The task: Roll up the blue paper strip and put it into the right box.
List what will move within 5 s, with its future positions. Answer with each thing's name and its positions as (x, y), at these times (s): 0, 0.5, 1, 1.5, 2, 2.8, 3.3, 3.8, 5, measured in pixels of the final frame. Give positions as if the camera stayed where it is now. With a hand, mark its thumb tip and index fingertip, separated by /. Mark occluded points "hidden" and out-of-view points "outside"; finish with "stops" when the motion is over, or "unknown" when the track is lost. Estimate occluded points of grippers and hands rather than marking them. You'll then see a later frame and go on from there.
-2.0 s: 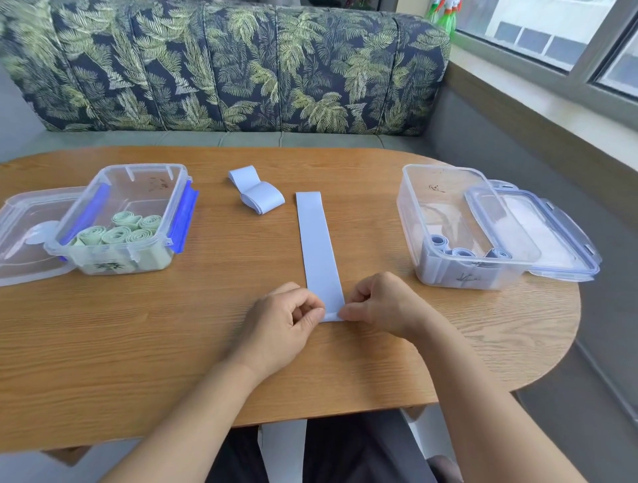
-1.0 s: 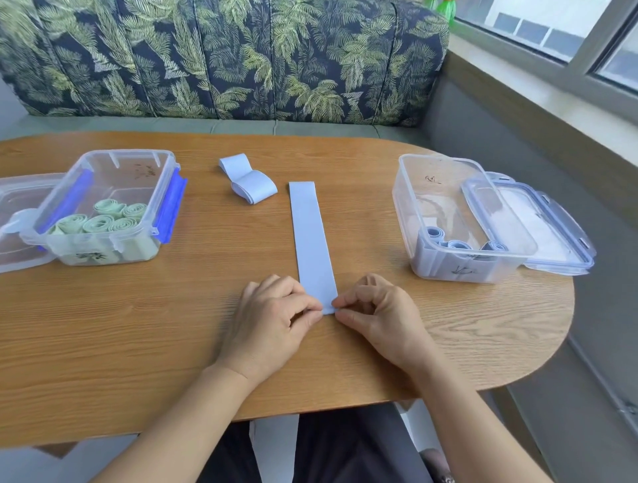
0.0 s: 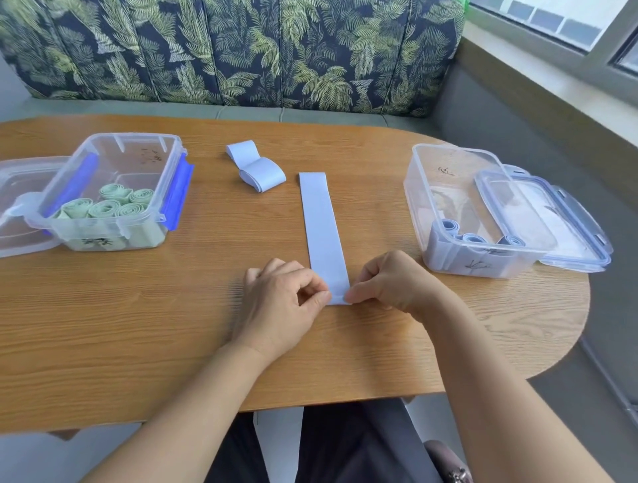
long light blue paper strip: (323, 238) (323, 237) (322, 236) (322, 234) (322, 232) (323, 230) (322, 226) (322, 222) (318, 242)
left hand: (330, 291)/(323, 298) (331, 293)/(329, 302) (326, 290)/(326, 288) (329, 286)/(324, 289) (322, 281)/(326, 282) (323, 279)/(327, 274) (323, 273)/(324, 273) (322, 270)/(321, 274) (305, 295)/(290, 270)
right hand: (344, 303)/(359, 296) (350, 298)/(359, 298) (341, 289)/(342, 292) (342, 283)/(354, 290) (345, 284)/(345, 278) (343, 276)/(347, 280) (343, 272)/(350, 280) (343, 267)/(350, 281) (349, 289)/(348, 298)

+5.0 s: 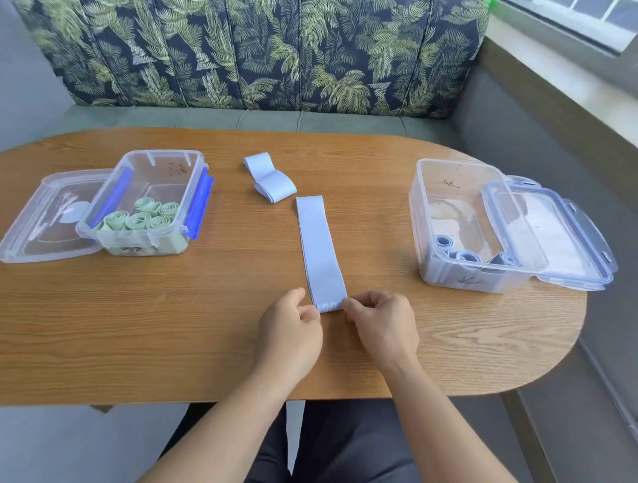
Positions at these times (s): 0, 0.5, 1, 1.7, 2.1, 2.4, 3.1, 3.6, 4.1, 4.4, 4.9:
long light blue paper strip: (320, 254) (319, 257) (320, 256) (325, 278) (329, 288) stops
left hand: (306, 302)/(295, 279) (311, 301)/(309, 278) (327, 306)/(323, 301) (344, 360)/(345, 349) (345, 368)/(346, 368) (340, 362)/(345, 362) (342, 368)/(343, 370) (344, 371)/(338, 375) (346, 369)/(343, 373) (342, 355)/(338, 363) (343, 346)/(327, 352)
right hand: (346, 298)/(346, 306) (349, 301)/(349, 311) (346, 307)/(351, 317) (354, 355)/(354, 348) (353, 367)/(353, 370) (359, 364)/(365, 373) (355, 374)/(372, 367) (365, 370)/(360, 366) (359, 370)/(358, 372) (361, 361)/(362, 367) (361, 368)/(369, 362)

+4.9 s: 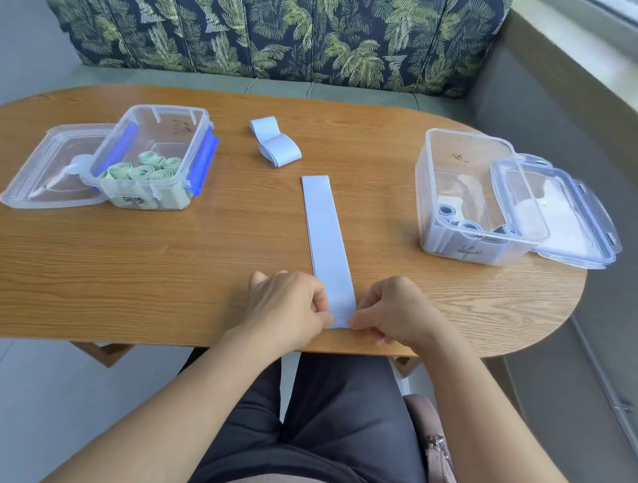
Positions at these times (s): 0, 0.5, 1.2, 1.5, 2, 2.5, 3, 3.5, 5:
left hand: (338, 304)/(321, 309) (341, 329)/(341, 327) (336, 306)/(326, 316) (334, 313)/(329, 314) (326, 291)/(320, 307) (323, 298)/(324, 291) (315, 289)/(311, 284) (312, 279)/(310, 294) (314, 301)/(320, 297)
right hand: (354, 325)/(362, 321) (353, 323)/(360, 320) (350, 311)/(350, 318) (351, 305)/(354, 310) (349, 295)/(358, 309) (344, 290)/(358, 300) (338, 290)/(356, 311) (337, 292)/(347, 310) (336, 285)/(350, 303)

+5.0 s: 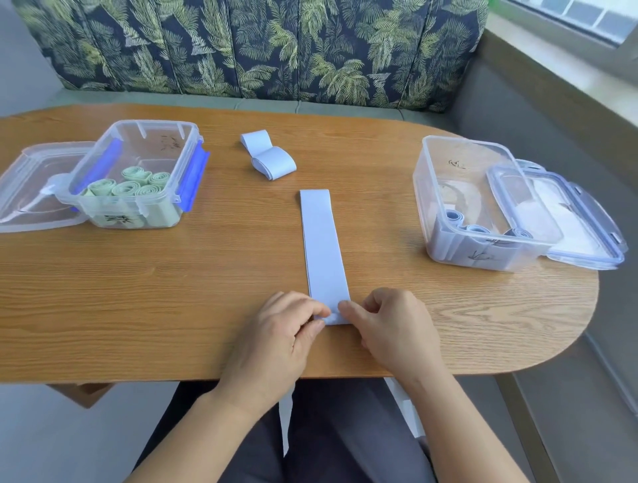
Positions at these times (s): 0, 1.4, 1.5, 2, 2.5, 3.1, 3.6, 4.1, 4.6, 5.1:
long light blue paper strip: (324, 257) (322, 248) (321, 249) (319, 248) (319, 244) (318, 248) (321, 237) (313, 207) (301, 193) (306, 170)
left hand: (322, 319)/(328, 315) (310, 297)/(312, 288) (309, 298)/(311, 286) (314, 293)/(325, 287) (321, 294)/(323, 289) (327, 296)/(328, 293) (328, 265)/(331, 264) (314, 212)/(315, 215) (299, 188)/(301, 196) (300, 174)/(307, 167)
right hand: (345, 300)/(361, 320) (353, 284)/(353, 307) (353, 283)/(355, 306) (349, 276)/(360, 308) (346, 286)/(352, 304) (340, 281)/(345, 278) (340, 255)/(347, 250) (327, 203)/(323, 214) (309, 193)/(303, 193) (310, 173)/(304, 175)

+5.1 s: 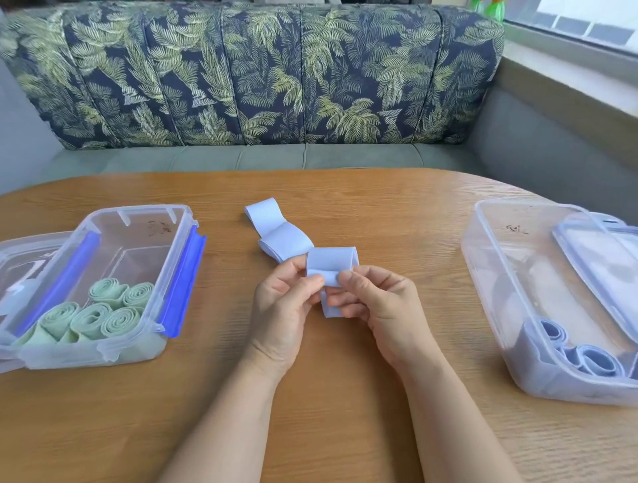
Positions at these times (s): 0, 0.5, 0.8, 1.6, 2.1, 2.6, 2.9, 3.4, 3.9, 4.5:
long light blue paper strip: (332, 271) (330, 256) (329, 256) (334, 249) (328, 252) stops
left hand: (325, 280)/(332, 261) (321, 253)/(327, 246) (320, 246)/(324, 247) (333, 254)/(336, 245) (333, 264)/(339, 247) (329, 252)/(337, 261) (336, 270)/(341, 253) (333, 255)/(340, 260) (325, 247)/(332, 266) (336, 264)/(338, 246)
right hand: (338, 273)/(331, 279) (340, 249)/(333, 263) (336, 261)/(331, 248) (343, 258)/(340, 257) (342, 252)/(350, 282) (349, 264)/(335, 268) (352, 259)/(346, 274) (367, 243)/(342, 263) (352, 259)/(337, 268) (357, 252)/(350, 280)

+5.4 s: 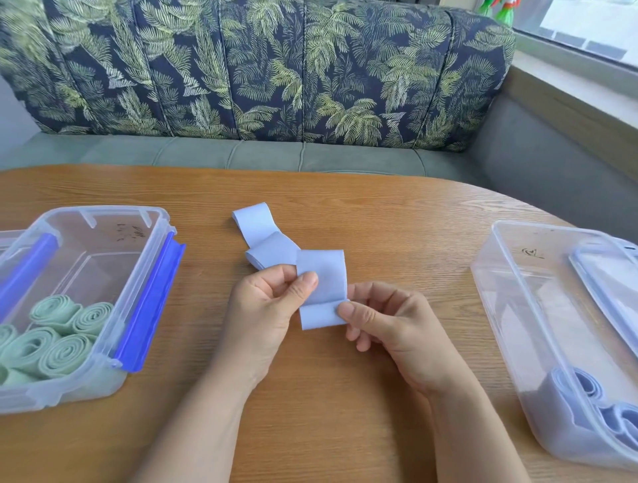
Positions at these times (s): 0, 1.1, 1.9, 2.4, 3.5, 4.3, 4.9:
long light blue paper strip: (323, 289) (336, 286) (347, 308) (351, 304) (351, 302) (362, 325) (363, 326)
left hand: (313, 272)/(321, 278) (331, 282)/(339, 284) (363, 322)/(351, 303) (359, 321)/(353, 300) (365, 316)/(354, 293) (375, 340)/(360, 315) (366, 337)/(359, 324)
right hand: (334, 309)/(332, 303) (360, 295)/(343, 289) (354, 282)/(372, 314) (361, 279)/(364, 306) (351, 287)/(353, 300) (375, 299)/(355, 305) (376, 315)/(360, 313)

